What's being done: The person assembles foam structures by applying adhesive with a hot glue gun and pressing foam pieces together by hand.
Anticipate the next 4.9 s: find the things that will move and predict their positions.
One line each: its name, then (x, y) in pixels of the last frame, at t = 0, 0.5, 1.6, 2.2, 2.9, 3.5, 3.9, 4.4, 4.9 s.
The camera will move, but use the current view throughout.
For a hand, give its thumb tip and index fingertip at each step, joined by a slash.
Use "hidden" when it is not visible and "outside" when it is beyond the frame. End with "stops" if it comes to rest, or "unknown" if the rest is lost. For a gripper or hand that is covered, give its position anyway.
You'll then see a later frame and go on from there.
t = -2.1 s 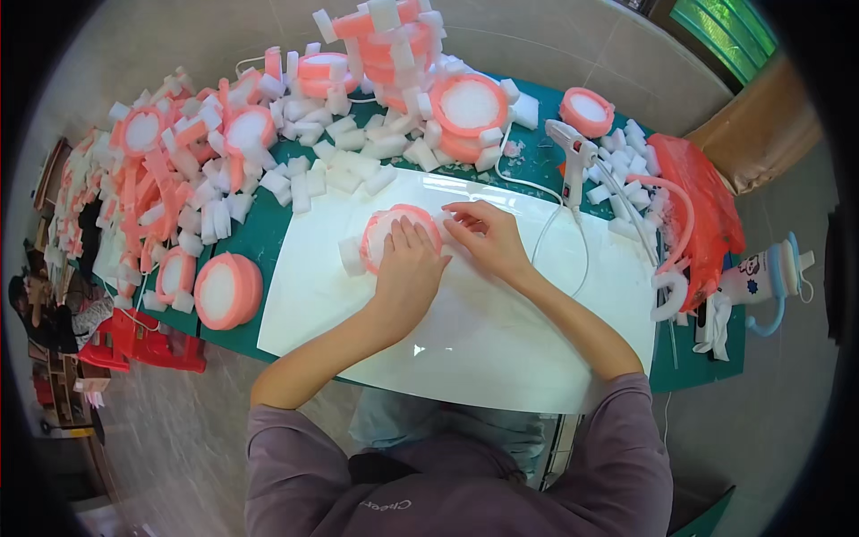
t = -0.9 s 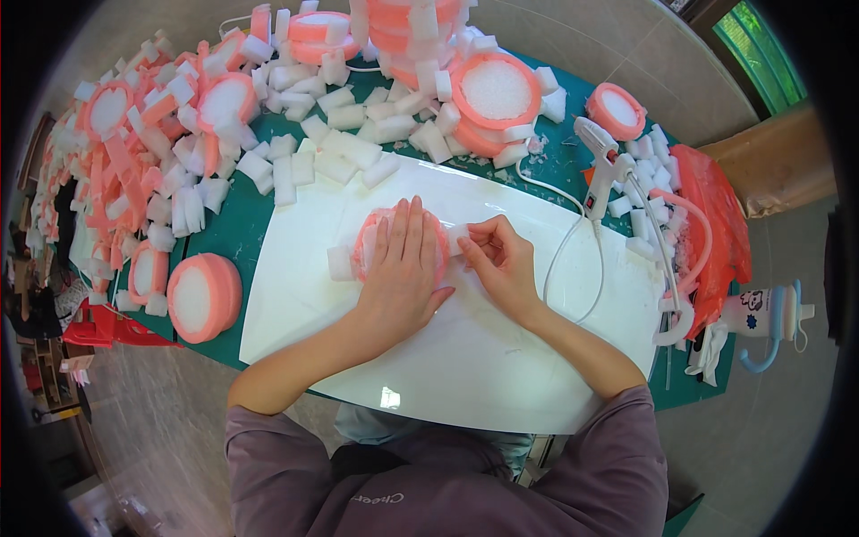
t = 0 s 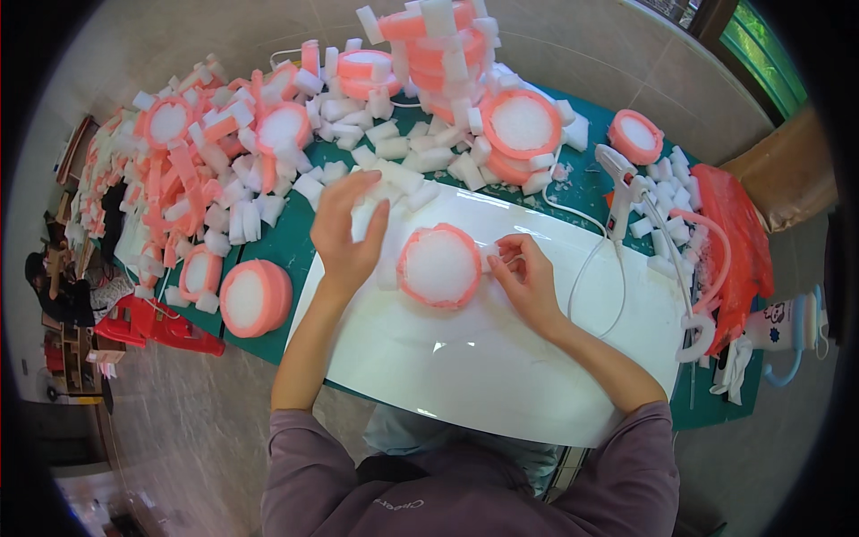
pink foam ring with white center and white side blocks: (439, 266) (443, 267) (441, 266) (444, 263) (447, 260) (455, 257) (446, 262) (437, 263) (437, 263)
left hand: (389, 209)/(395, 187) (318, 223)/(316, 158) (300, 182)/(287, 177) (277, 179)/(263, 182) (268, 386)/(256, 392) (243, 397)/(237, 412) (246, 399)/(246, 404) (293, 403)/(291, 398) (303, 398)/(298, 392)

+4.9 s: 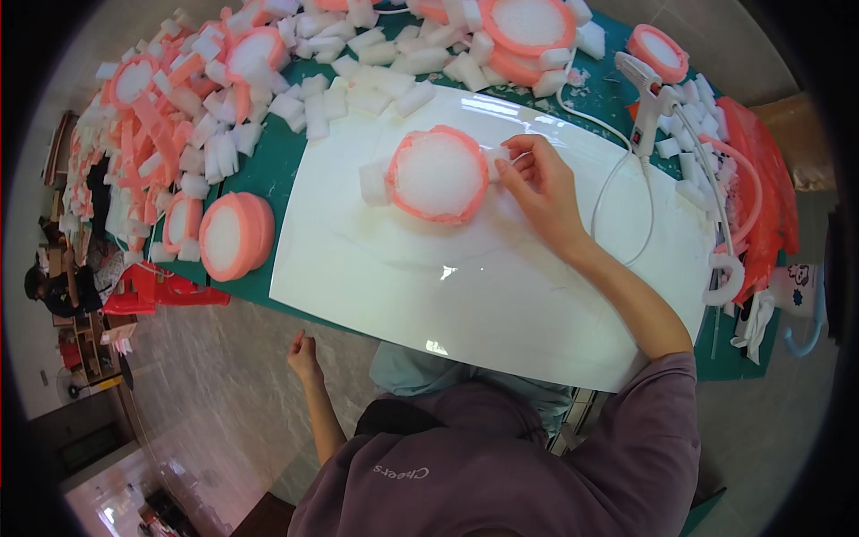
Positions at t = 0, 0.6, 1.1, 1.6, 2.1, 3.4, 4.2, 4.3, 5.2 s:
left hand: (307, 337)/(302, 332) (284, 336)/(284, 322) (287, 177)/(307, 137) (370, 159)/(378, 132) (361, 158)/(381, 133) (415, 157)/(416, 139) (418, 167)/(415, 109) (419, 167)/(412, 103) (415, 174)/(413, 92)

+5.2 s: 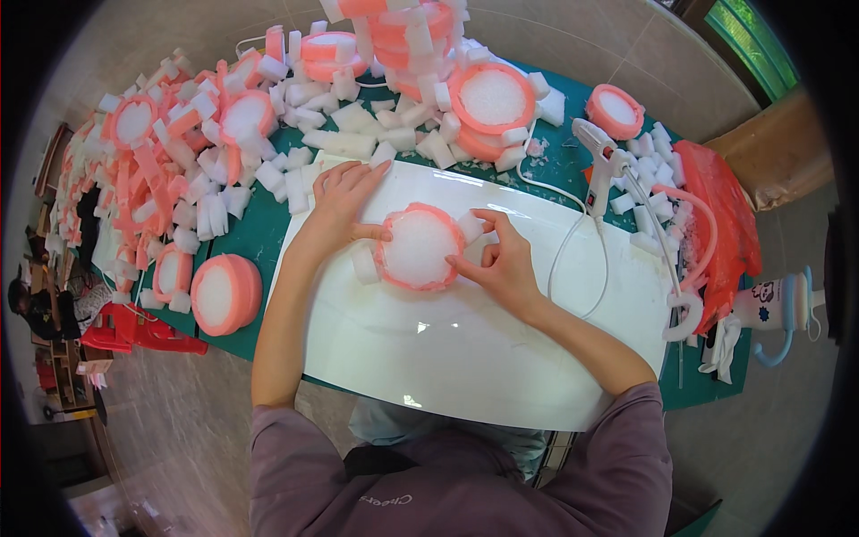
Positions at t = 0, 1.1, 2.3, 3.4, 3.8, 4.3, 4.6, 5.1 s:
left hand: (389, 244)/(388, 168) (389, 236)/(391, 162) (402, 239)/(413, 174) (414, 257)/(426, 207) (412, 266)/(428, 207) (386, 276)/(422, 208) (386, 275)/(418, 214) (385, 273)/(419, 227)

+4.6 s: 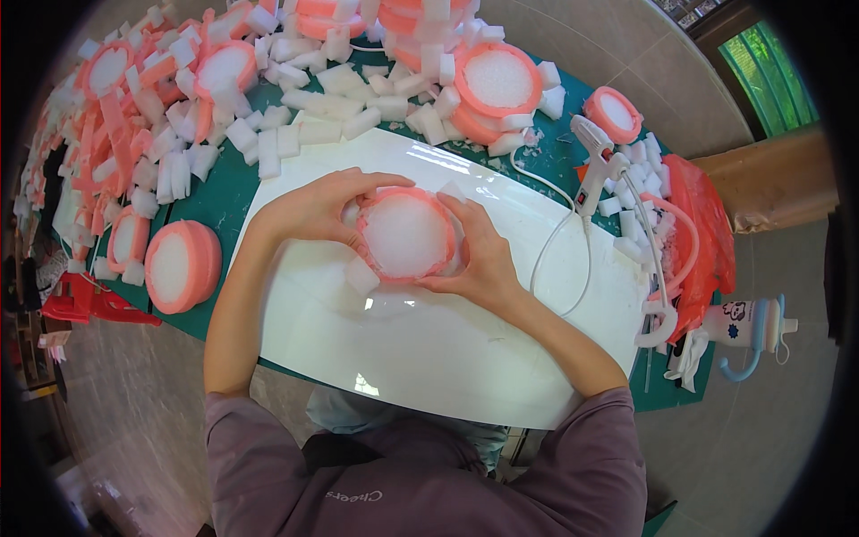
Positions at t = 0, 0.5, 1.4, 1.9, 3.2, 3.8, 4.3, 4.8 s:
left hand: (359, 255)/(400, 191) (358, 253)/(400, 206) (356, 248)/(401, 206) (359, 246)/(402, 205) (358, 249)/(402, 205) (357, 250)/(400, 206) (360, 251)/(402, 204) (361, 235)/(380, 202)
right hand: (421, 283)/(443, 194) (421, 284)/(428, 224) (425, 284)/(429, 227) (451, 267)/(431, 228) (448, 263)/(477, 173) (454, 264)/(457, 193) (456, 264)/(464, 196) (447, 260)/(460, 202)

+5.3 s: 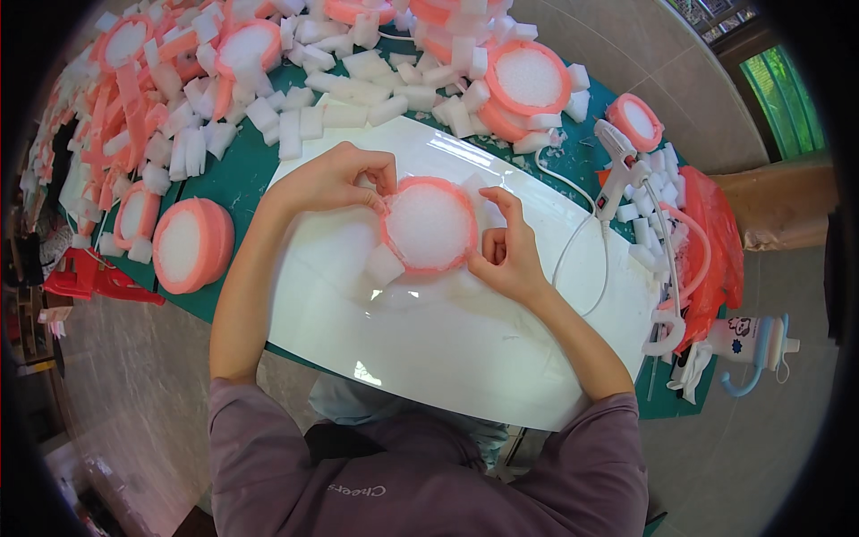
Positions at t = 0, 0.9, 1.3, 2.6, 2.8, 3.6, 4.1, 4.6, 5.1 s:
left hand: (382, 212)/(384, 194) (371, 195)/(380, 193) (376, 200)/(382, 191) (385, 198)/(390, 188) (377, 195)/(388, 187) (370, 189)/(392, 188) (374, 193)/(380, 190) (371, 190)/(384, 189) (384, 197)/(378, 191)

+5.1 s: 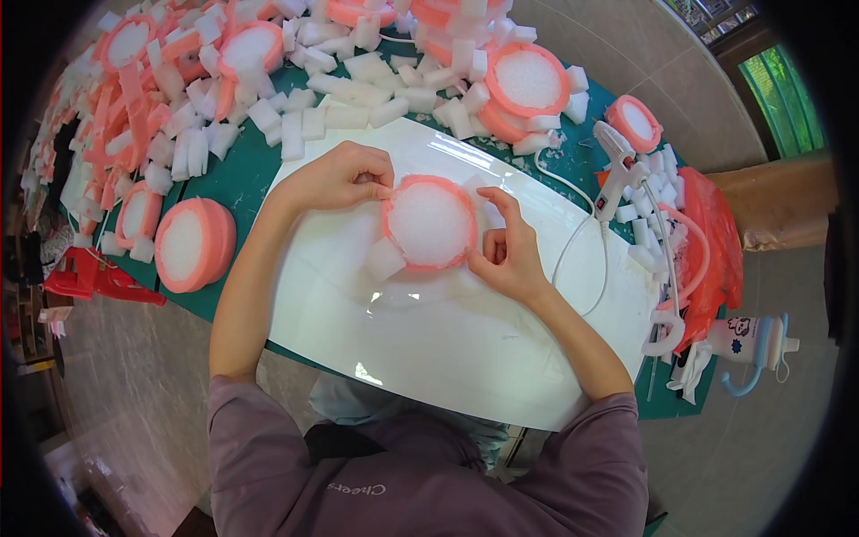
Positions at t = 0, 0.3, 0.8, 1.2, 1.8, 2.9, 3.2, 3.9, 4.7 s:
left hand: (384, 198)/(378, 192) (383, 198)/(372, 196) (385, 193)/(397, 183) (379, 206)/(389, 195) (385, 214)/(388, 197) (374, 217)/(370, 205) (380, 210)/(386, 197) (384, 196)/(391, 189) (383, 201)/(385, 194)
right hand: (464, 255)/(479, 194) (463, 255)/(479, 195) (467, 253)/(479, 195) (466, 253)/(476, 194) (461, 256)/(472, 193) (440, 274)/(467, 189) stops

